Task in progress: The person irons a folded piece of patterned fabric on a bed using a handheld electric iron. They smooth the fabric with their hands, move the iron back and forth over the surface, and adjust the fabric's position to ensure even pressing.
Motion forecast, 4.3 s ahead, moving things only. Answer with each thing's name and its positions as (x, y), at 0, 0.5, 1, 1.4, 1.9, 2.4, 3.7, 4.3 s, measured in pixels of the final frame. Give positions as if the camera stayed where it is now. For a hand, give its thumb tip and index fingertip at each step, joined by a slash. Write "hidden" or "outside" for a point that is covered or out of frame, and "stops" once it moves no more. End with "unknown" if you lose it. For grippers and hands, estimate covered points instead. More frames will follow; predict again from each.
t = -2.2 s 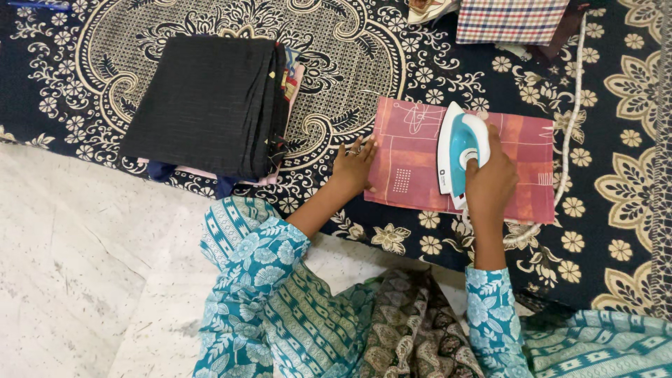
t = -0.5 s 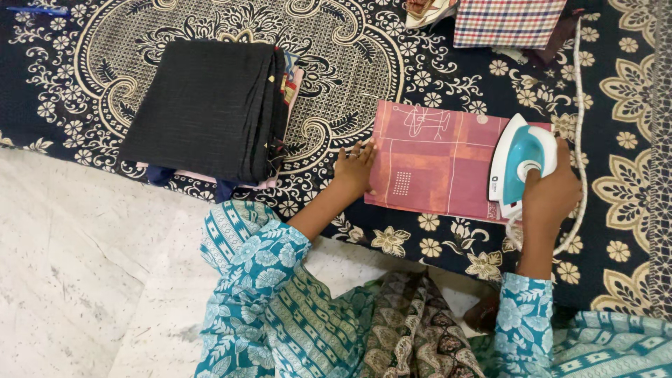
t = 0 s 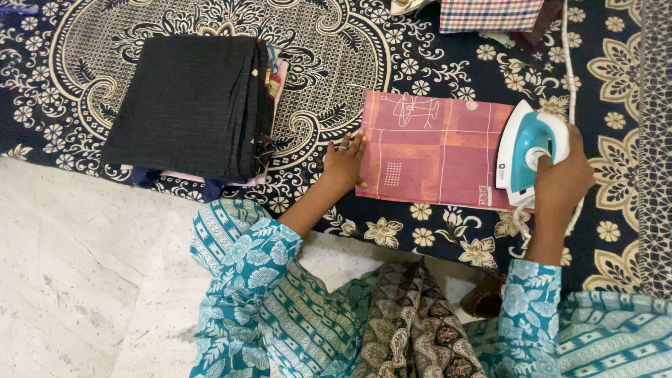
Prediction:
white and teal electric iron: (530, 151) (557, 167) (594, 195) (609, 194) stops
pink patterned folded fabric: (449, 152) (449, 152) (449, 152) (466, 149) (462, 151) (516, 73) (454, 158) (462, 159)
left hand: (362, 188)/(364, 137) (363, 186)/(365, 136) (371, 171)/(368, 127) (386, 97)/(378, 86) (402, 95)/(394, 85) (422, 15)/outside (369, 191)/(393, 180) (421, 173)/(424, 149)
right hand: (543, 158)/(570, 125) (573, 180)/(603, 152) (615, 192)/(654, 172) (543, 136)/(573, 109) (539, 112)/(547, 103) (670, 44)/outside (537, 221)/(537, 215) (540, 179)/(560, 171)

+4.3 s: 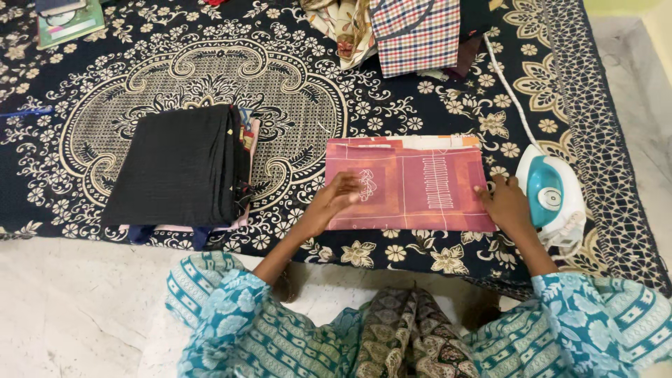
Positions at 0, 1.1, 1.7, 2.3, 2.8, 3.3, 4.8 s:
pink patterned folded fabric: (408, 183) (399, 183) (402, 180) (361, 169) (362, 180) (351, 184) (364, 183)
left hand: (354, 199)/(358, 178) (308, 164)/(329, 156) (303, 154)/(323, 150) (309, 154)/(328, 149) (329, 162)/(321, 148) (322, 164)/(315, 144) (358, 191)/(330, 165)
right hand: (479, 189)/(496, 179) (465, 190)/(482, 187) (462, 173)/(462, 157) (335, 181)/(341, 149) (324, 186)/(327, 156) (351, 181)/(349, 160) (383, 141)/(393, 138)

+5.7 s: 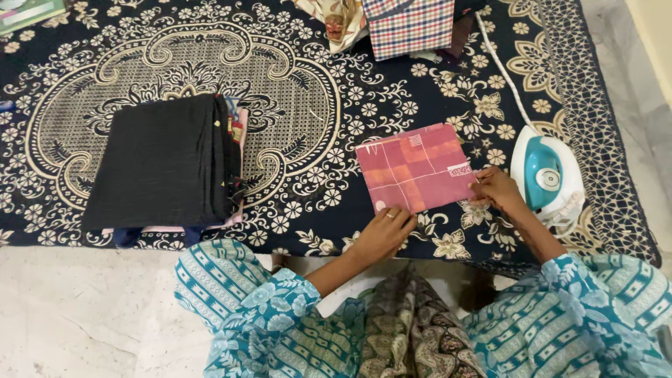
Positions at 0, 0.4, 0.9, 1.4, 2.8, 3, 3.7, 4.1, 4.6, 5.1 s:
white and teal electric iron: (546, 176) (546, 176) (546, 176) (539, 174) (466, 175) (462, 181) (454, 179) (449, 178) (444, 181) (440, 180)
left hand: (402, 236)/(412, 213) (385, 224)/(391, 210) (385, 225)/(389, 218) (398, 237)/(386, 209) (410, 240)/(391, 209) stops
right hand: (473, 185)/(477, 178) (472, 202)/(479, 196) (486, 201)/(494, 196) (547, 178)/(567, 156) (476, 175)/(484, 153) (473, 180)/(480, 156) (463, 180)/(468, 153) (458, 178)/(462, 152) (451, 182)/(454, 155) (447, 180)/(450, 152)

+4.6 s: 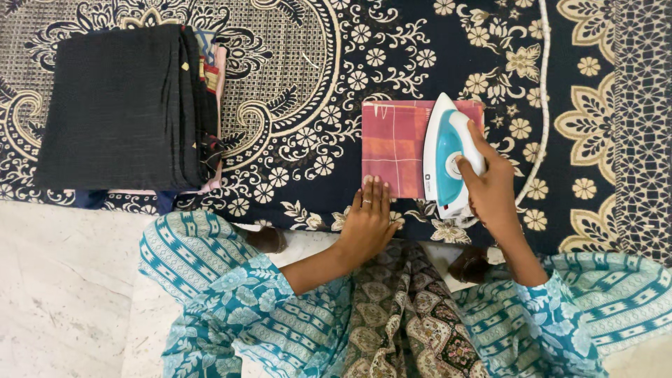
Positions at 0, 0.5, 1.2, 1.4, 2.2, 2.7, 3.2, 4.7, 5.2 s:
white and teal electric iron: (452, 155) (447, 157) (435, 162) (431, 154) (417, 161) (411, 157) (408, 158) (385, 152) (380, 148)
left hand: (400, 221)/(384, 184) (399, 222)/(385, 184) (400, 223)/(386, 185) (400, 222)/(386, 184) (399, 223)/(383, 185) (397, 225)/(382, 187) (392, 227)/(367, 184) (389, 233)/(359, 190) (387, 231)/(359, 187)
right hand: (459, 161)/(468, 125) (455, 161)/(464, 124) (441, 167)/(450, 129) (439, 159)/(448, 121) (423, 167)/(431, 131) (418, 160)/(425, 124) (414, 162)/(422, 127) (390, 155)/(396, 120) (386, 151)/(391, 114)

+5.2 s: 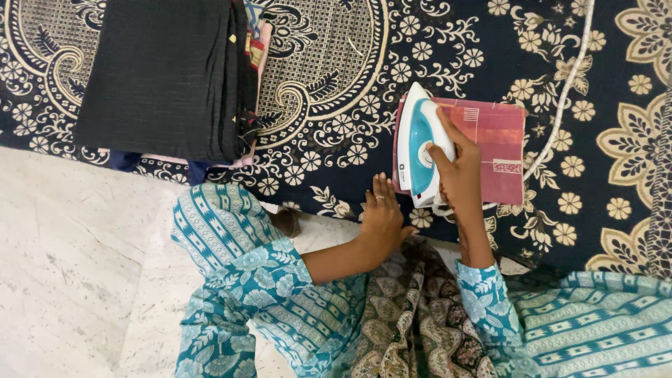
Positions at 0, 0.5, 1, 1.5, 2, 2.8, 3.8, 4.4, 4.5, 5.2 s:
white and teal electric iron: (422, 145) (417, 145) (419, 143) (419, 144) (419, 141) (424, 151) (432, 152) (437, 149) (437, 151) (441, 163)
left hand: (412, 229)/(389, 182) (411, 230)/(389, 184) (413, 229)/(388, 182) (414, 230)/(389, 183) (413, 230)/(388, 184) (414, 230)/(394, 181) (415, 230)/(392, 182) (411, 227)/(391, 180) (413, 227)/(390, 179) (401, 176)/(401, 139)
right hand: (429, 149)/(439, 112) (422, 146)/(433, 108) (426, 146)/(436, 110) (425, 146)/(436, 110) (428, 141)/(440, 106) (433, 153)/(443, 117) (439, 153)/(452, 118) (444, 149)/(457, 114) (443, 148)/(458, 113) (448, 163)/(463, 130)

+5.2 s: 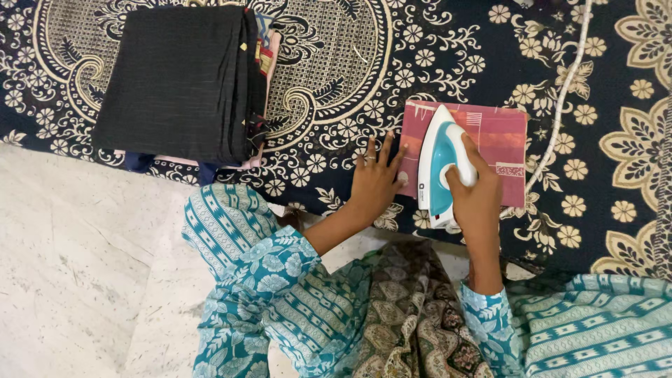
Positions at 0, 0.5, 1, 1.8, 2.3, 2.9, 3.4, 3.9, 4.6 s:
white and teal electric iron: (444, 166) (457, 167) (465, 161) (480, 169) (497, 174) (521, 168) (538, 164) (546, 158) (587, 158)
left hand: (405, 180)/(404, 144) (404, 182)/(406, 144) (403, 182)/(404, 143) (402, 179)/(403, 142) (402, 179)/(403, 142) (403, 176)/(404, 140) (403, 174)/(409, 138) (410, 184)/(419, 143) (399, 193)/(438, 160)
right hand: (451, 166)/(465, 133) (464, 168)/(478, 136) (475, 163)/(489, 128) (490, 171)/(505, 135) (505, 173)/(521, 138) (531, 170)/(547, 136) (551, 167)/(570, 134) (562, 161)/(582, 129) (540, 181)/(549, 167)

